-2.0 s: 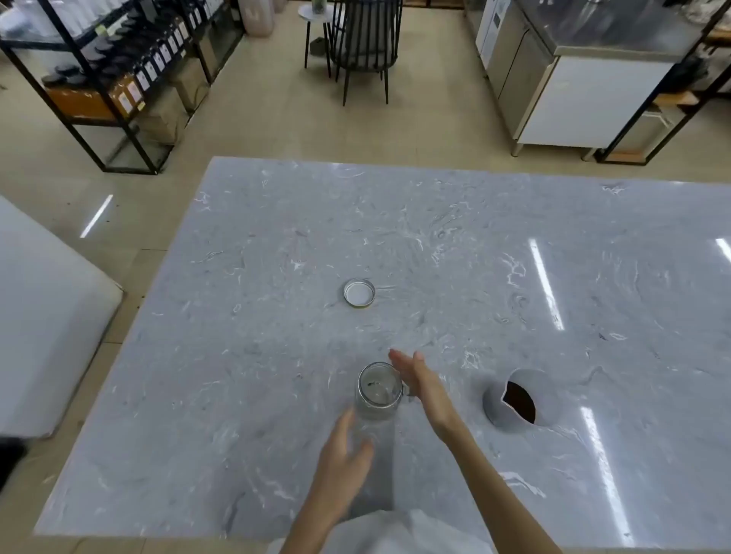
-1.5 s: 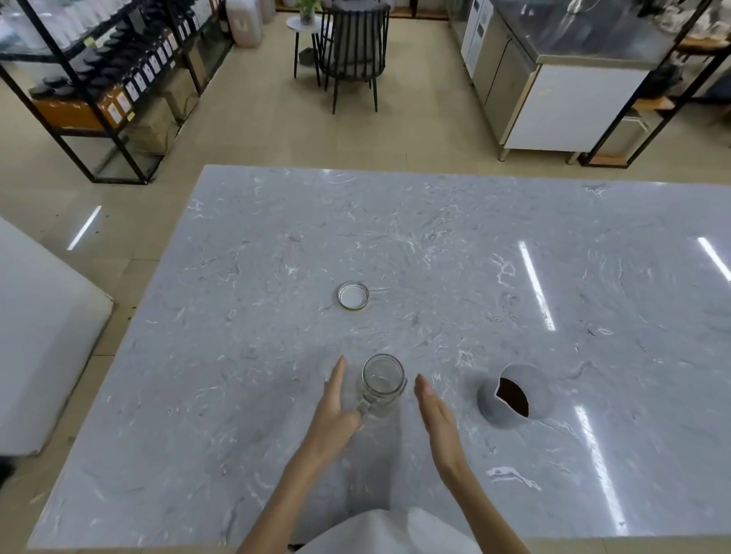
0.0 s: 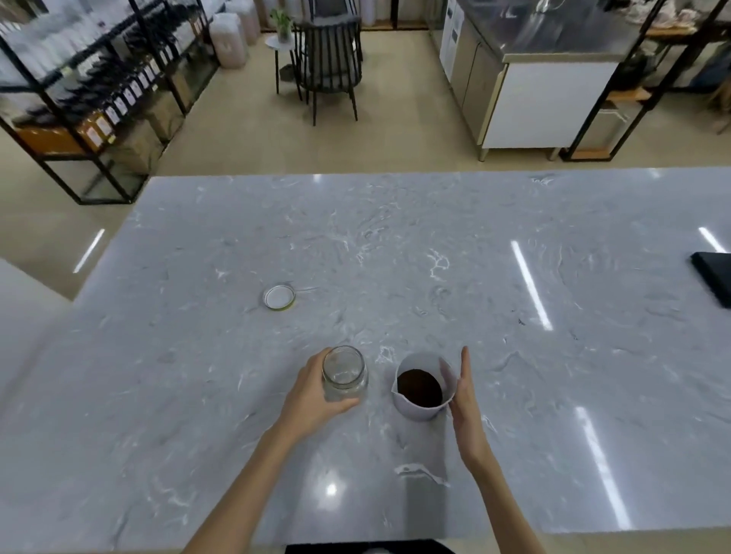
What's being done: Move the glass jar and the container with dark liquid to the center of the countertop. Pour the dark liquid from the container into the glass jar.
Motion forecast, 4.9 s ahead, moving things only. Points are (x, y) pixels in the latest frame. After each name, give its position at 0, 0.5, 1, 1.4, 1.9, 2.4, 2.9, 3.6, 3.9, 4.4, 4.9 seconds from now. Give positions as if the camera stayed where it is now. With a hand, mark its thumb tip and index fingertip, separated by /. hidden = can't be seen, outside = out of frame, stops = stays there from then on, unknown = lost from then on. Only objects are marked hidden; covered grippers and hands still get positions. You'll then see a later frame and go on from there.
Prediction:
glass jar with handle: (344, 375) (347, 373) (352, 369) (355, 366) (376, 329) (419, 262) (451, 153) (468, 116) (469, 113) (470, 100) (472, 97)
translucent plastic beaker: (424, 386) (420, 388) (435, 369) (441, 367) (477, 332) (493, 226) (520, 58) (540, 6) (536, 5) outside outside
left hand: (360, 401)/(334, 349) (361, 397)/(331, 349) (364, 397)/(340, 348) (370, 399)/(346, 350) (395, 360)/(375, 315) (439, 288)/(408, 237) (483, 173)/(430, 130) (499, 133)/(440, 79) (500, 127)/(440, 76) (508, 109)/(440, 64) (513, 97)/(441, 66)
right hand: (457, 377)/(465, 349) (406, 420)/(432, 360) (419, 393)/(447, 345) (423, 392)/(456, 346) (464, 346)/(493, 308) (487, 255)/(506, 184) (518, 112)/(504, 5) (544, 62)/outside (541, 57)/outside (544, 35)/outside (545, 26)/outside

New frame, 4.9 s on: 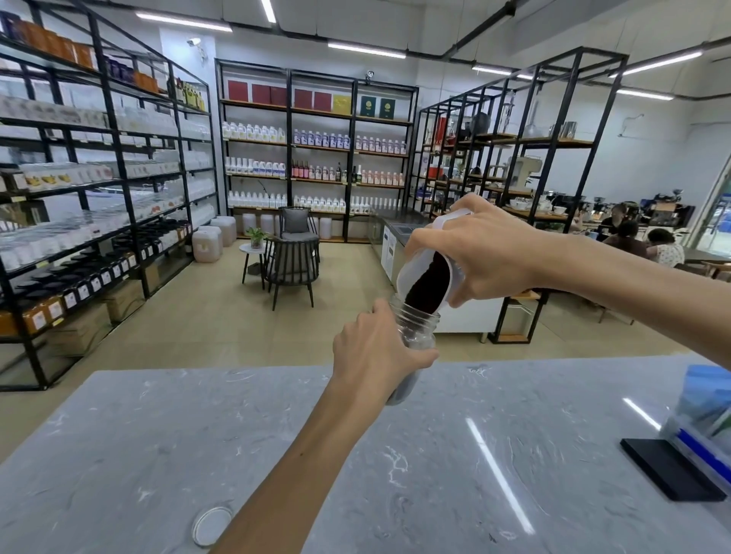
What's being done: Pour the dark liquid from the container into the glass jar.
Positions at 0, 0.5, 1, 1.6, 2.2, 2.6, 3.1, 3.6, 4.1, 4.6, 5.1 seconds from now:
glass jar with handle: (409, 348) (407, 348) (403, 345) (391, 326) (374, 367) (374, 354) (375, 354) (375, 355) (370, 355) (359, 369) (353, 382)
translucent plastic beaker: (434, 267) (429, 263) (421, 257) (401, 234) (381, 272) (381, 262) (383, 244) (381, 260) (376, 263) (369, 273) (363, 301)
left hand: (437, 345)/(384, 320) (436, 345)/(383, 319) (431, 339)/(379, 317) (424, 315)/(370, 297) (407, 356)/(360, 330) (407, 344)/(358, 321) (407, 345)/(360, 321) (409, 348)/(363, 324) (402, 347)/(356, 322) (392, 364)/(346, 331) (385, 381)/(342, 344)
right hand: (448, 309)/(410, 256) (444, 303)/(399, 257) (438, 287)/(398, 255) (426, 247)/(371, 234) (412, 297)/(350, 271) (410, 269)/(355, 257) (408, 272)/(353, 255) (411, 275)/(357, 257) (406, 272)/(352, 256) (399, 295)/(345, 271) (391, 307)/(338, 291)

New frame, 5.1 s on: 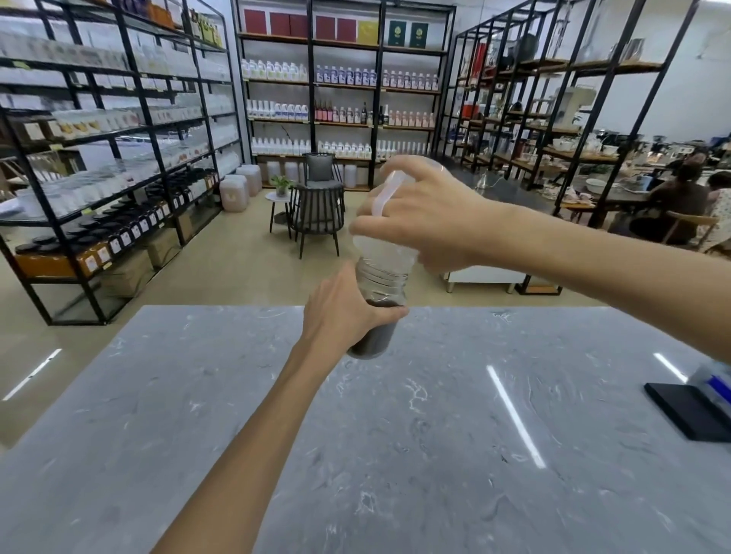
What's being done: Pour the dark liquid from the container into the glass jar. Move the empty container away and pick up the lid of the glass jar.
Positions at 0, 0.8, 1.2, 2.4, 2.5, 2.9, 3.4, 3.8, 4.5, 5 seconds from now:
glass jar with handle: (376, 310) (333, 516) (338, 532) (342, 541) (342, 540) (342, 541) (335, 539) (266, 543) stops
translucent plastic beaker: (386, 226) (419, 506) (400, 521) (400, 524) (400, 527) (406, 533) (404, 537) (395, 526) stops
gold metal jar lid: (251, 432) (251, 432) (251, 432) (251, 432) (251, 432) (251, 432) (251, 432) (251, 432) (248, 433) (293, 483)
left hand: (407, 308)/(365, 274) (360, 552)/(331, 489) outside/(342, 500) (344, 519)/(345, 506) (347, 508)/(349, 503) (336, 501)/(343, 493) outside/(331, 513) outside/(275, 514) outside/(266, 513) outside/(270, 512)
right hand: (415, 233)/(361, 216) (402, 553)/(421, 485) outside/(417, 477) outside/(425, 474) outside/(431, 475) outside/(442, 477) (370, 546)/(374, 504) (292, 522)/(309, 472) (237, 450)/(248, 419) (294, 469)/(299, 488)

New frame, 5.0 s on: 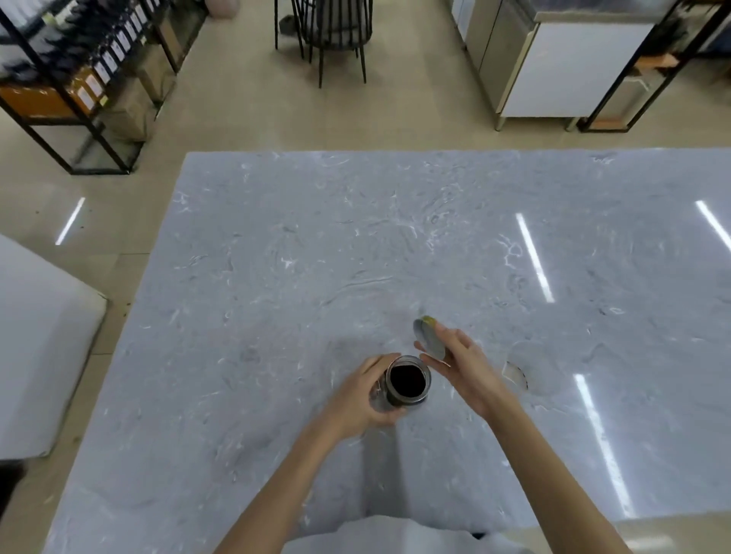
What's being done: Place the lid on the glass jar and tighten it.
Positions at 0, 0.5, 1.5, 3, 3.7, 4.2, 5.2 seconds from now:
gold metal jar lid: (429, 338) (416, 371) (408, 378) (444, 355) (410, 376) (418, 370) (449, 349)
right hand: (434, 328)/(429, 340) (400, 391)/(412, 350) (398, 403)/(399, 352) (430, 367)/(434, 330) (400, 395)/(420, 367) (413, 385)/(402, 359) (429, 367)/(447, 329)

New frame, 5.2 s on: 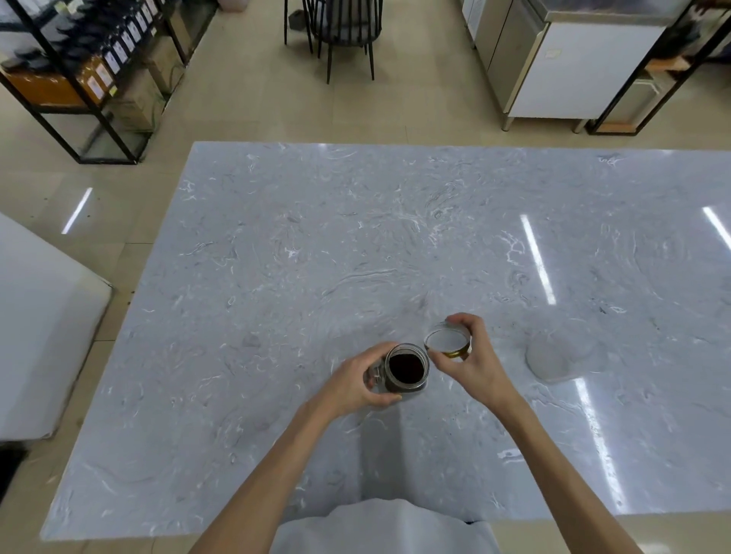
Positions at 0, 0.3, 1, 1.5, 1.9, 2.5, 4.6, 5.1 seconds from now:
glass jar with handle: (401, 370) (394, 371) (391, 373) (388, 373) (385, 373) (385, 376) (399, 376) (414, 377)
gold metal jar lid: (449, 340) (422, 367) (408, 366) (407, 365) (403, 364) (404, 364) (411, 360) (424, 368)
left hand: (400, 397)/(398, 346) (406, 396)/(403, 345) (405, 394)/(404, 340) (409, 396)/(406, 346) (407, 396)/(406, 345) (404, 398)/(403, 345) (416, 392)/(396, 350) (431, 396)/(424, 339)
right hand: (428, 357)/(448, 321) (423, 392)/(414, 335) (411, 387)/(391, 339) (388, 386)/(416, 350) (391, 368)/(407, 327) (388, 359)/(399, 351) (389, 364)/(420, 337) (414, 388)/(421, 330)

